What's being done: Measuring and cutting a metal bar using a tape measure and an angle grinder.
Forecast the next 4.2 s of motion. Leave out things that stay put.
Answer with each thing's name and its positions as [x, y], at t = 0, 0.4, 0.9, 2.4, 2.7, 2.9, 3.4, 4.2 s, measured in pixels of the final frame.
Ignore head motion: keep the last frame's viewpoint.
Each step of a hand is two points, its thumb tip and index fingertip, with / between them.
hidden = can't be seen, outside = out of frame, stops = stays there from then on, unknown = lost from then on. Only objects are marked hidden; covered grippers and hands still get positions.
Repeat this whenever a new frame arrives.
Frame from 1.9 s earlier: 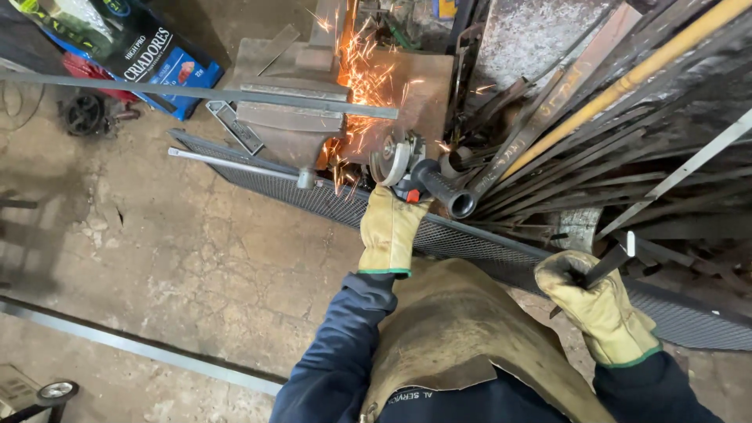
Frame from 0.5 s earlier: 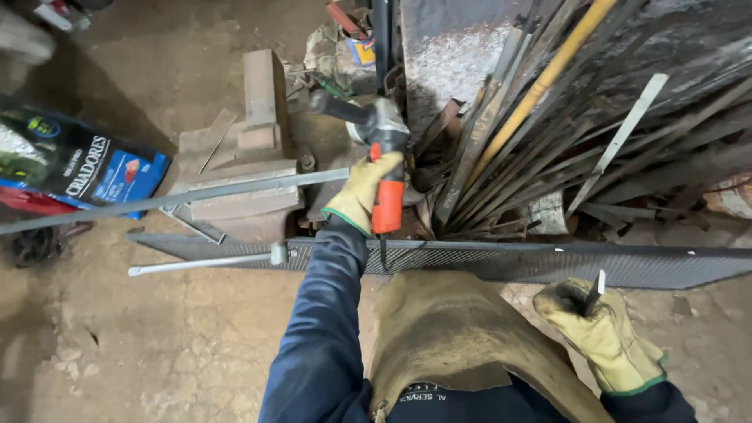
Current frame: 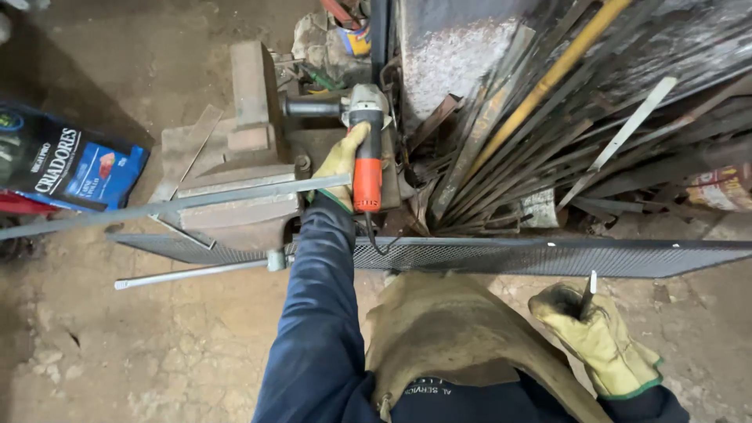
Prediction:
short flat metal bar: [587, 296] [551, 251] [374, 338] [98, 300] outside outside outside outside
left hand: [361, 128]/[375, 140] [343, 193]/[341, 173] [388, 366]/[372, 334] [232, 416]/outside outside outside outside outside
right hand: [542, 315]/[540, 305] [525, 276]/[523, 266] [438, 336]/[455, 331] outside/[30, 317] outside outside [7, 371]/[11, 353] outside/[9, 348]

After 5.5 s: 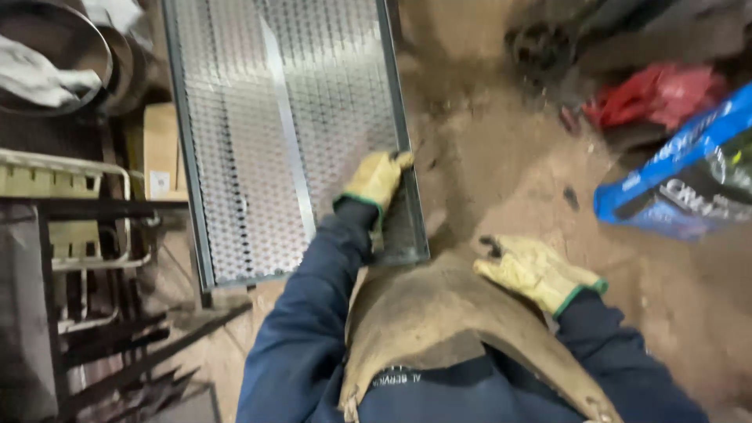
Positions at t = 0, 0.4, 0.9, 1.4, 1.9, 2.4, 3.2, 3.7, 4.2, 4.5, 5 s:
short flat metal bar: [396, 112] [396, 120] [396, 118] [405, 123] [403, 86] [412, 55] [400, 50] hidden hidden hidden hidden
wide framed metal mesh panel: [294, 123] [294, 123] [293, 143] [293, 131] [282, 93] [290, 53] [278, 53] [274, 38] [274, 38] hidden hidden
left hand: [409, 156]/[401, 163] [406, 145]/[381, 155] [402, 160]/[391, 137] [413, 174]/[399, 147] [360, 144]/[332, 115] [223, 168]/[228, 178] [219, 136]/[226, 155] [309, 144]/[287, 117] [458, 300]/[471, 279] [455, 330]/[474, 321] outside
right hand: [481, 269]/[487, 247] [477, 259]/[482, 241] [415, 225]/[422, 207] [418, 226]/[433, 218] [421, 215]/[437, 215] [431, 195]/[437, 198] [417, 139]/[429, 148] [500, 312]/[508, 312] outside outside outside

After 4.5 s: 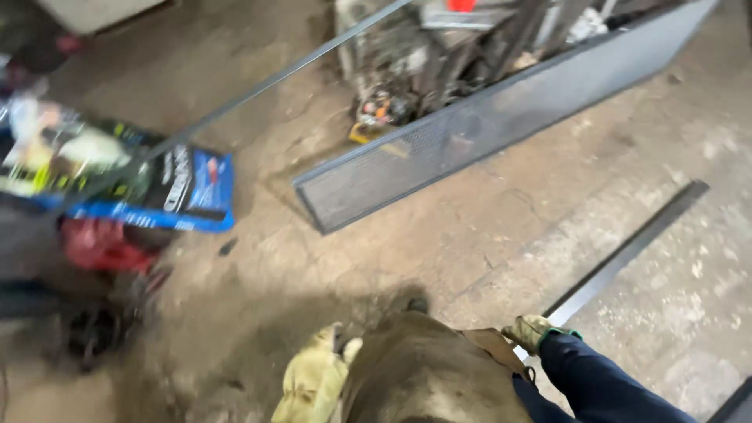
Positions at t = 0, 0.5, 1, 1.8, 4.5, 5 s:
long flat metal bar: [241, 100] [241, 100] [241, 100] [241, 100] [328, 102] [378, 43]
clear safety glasses: hidden hidden hidden [400, 138] [397, 49] [397, 49]
left hand: [351, 344]/[336, 330] [400, 213]/[384, 193] [473, 109]/[472, 64] [397, 90]/[400, 96] [303, 133]/[296, 135] unknown
right hand: [511, 337]/[509, 339] [501, 251]/[494, 251] [629, 45]/[610, 58] [477, 100]/[474, 94] [454, 140]/[466, 143] outside

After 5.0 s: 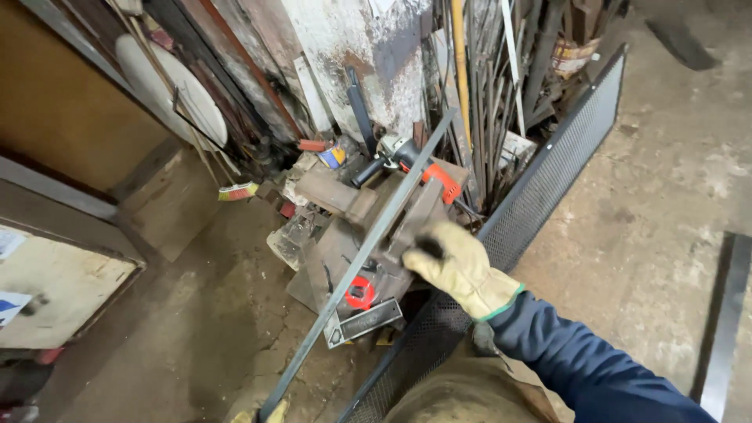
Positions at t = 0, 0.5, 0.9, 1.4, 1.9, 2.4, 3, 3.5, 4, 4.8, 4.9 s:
long flat metal bar: [322, 330] [356, 278] [387, 240] [387, 260] [388, 243] [394, 237] stops
steel vise handle: [441, 277] [441, 277] [441, 277] [441, 277] [441, 277] [441, 277] [441, 277] [441, 277] [451, 276] [428, 314] [428, 310]
right hand: [403, 268]/[415, 242] [398, 214]/[420, 172] [406, 195]/[419, 179] [417, 186]/[423, 175] [407, 193]/[426, 171] [421, 186]/[424, 176] [418, 187]/[423, 175] [472, 242]/[466, 239] [462, 273]/[458, 274] [441, 325]/[433, 329] [442, 317]/[431, 322]

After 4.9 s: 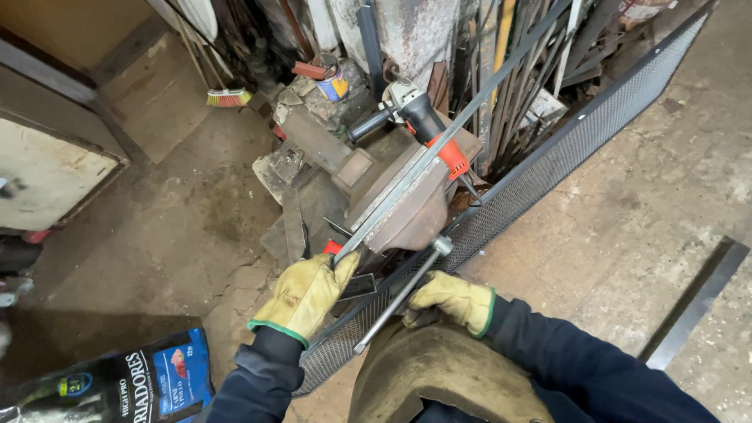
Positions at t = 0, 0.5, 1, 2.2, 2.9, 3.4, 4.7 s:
long flat metal bar: [385, 204] [388, 205] [348, 243] stops
red tape measure: [334, 247] [334, 247] [334, 247] [332, 255] [346, 236] [360, 241] [521, 315]
steel vise handle: [402, 297] [440, 244] stops
left hand: [348, 261]/[334, 269] [365, 264]/[332, 273] [339, 324]/[318, 313] [300, 272]/[291, 262] [297, 277]/[288, 266] [309, 283]/[298, 272] [520, 330]/[486, 301]
right hand: [417, 304]/[404, 306] [390, 330]/[382, 289] [392, 330]/[388, 312] [343, 272]/[337, 240] [351, 252]/[372, 218] [381, 229]/[371, 231] [534, 311]/[527, 306]

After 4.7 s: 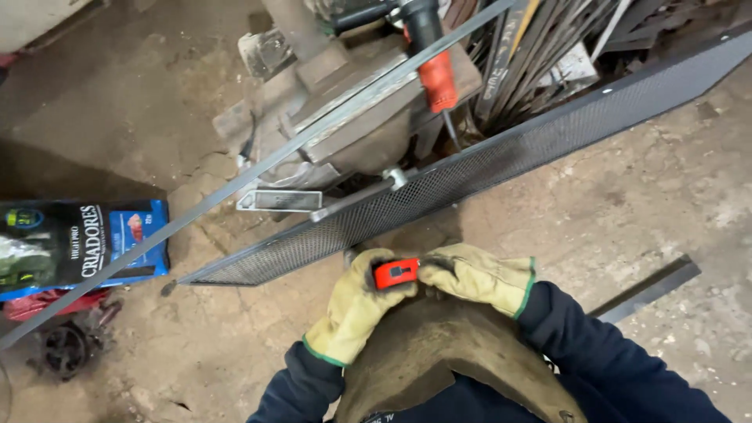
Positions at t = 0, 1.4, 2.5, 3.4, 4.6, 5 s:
red tape measure: [396, 274] [365, 245] [401, 274] [428, 318] [436, 384] outside
left hand: [406, 290]/[388, 254] [381, 267]/[379, 231] [383, 232]/[406, 240] [403, 273]/[422, 272] [412, 377]/[411, 377] [381, 420]/[383, 416]
right hand: [424, 276]/[423, 271] [408, 238]/[411, 229] [436, 257]/[413, 253] [456, 258]/[444, 263] [383, 289]/[342, 304] [391, 359]/[356, 378]

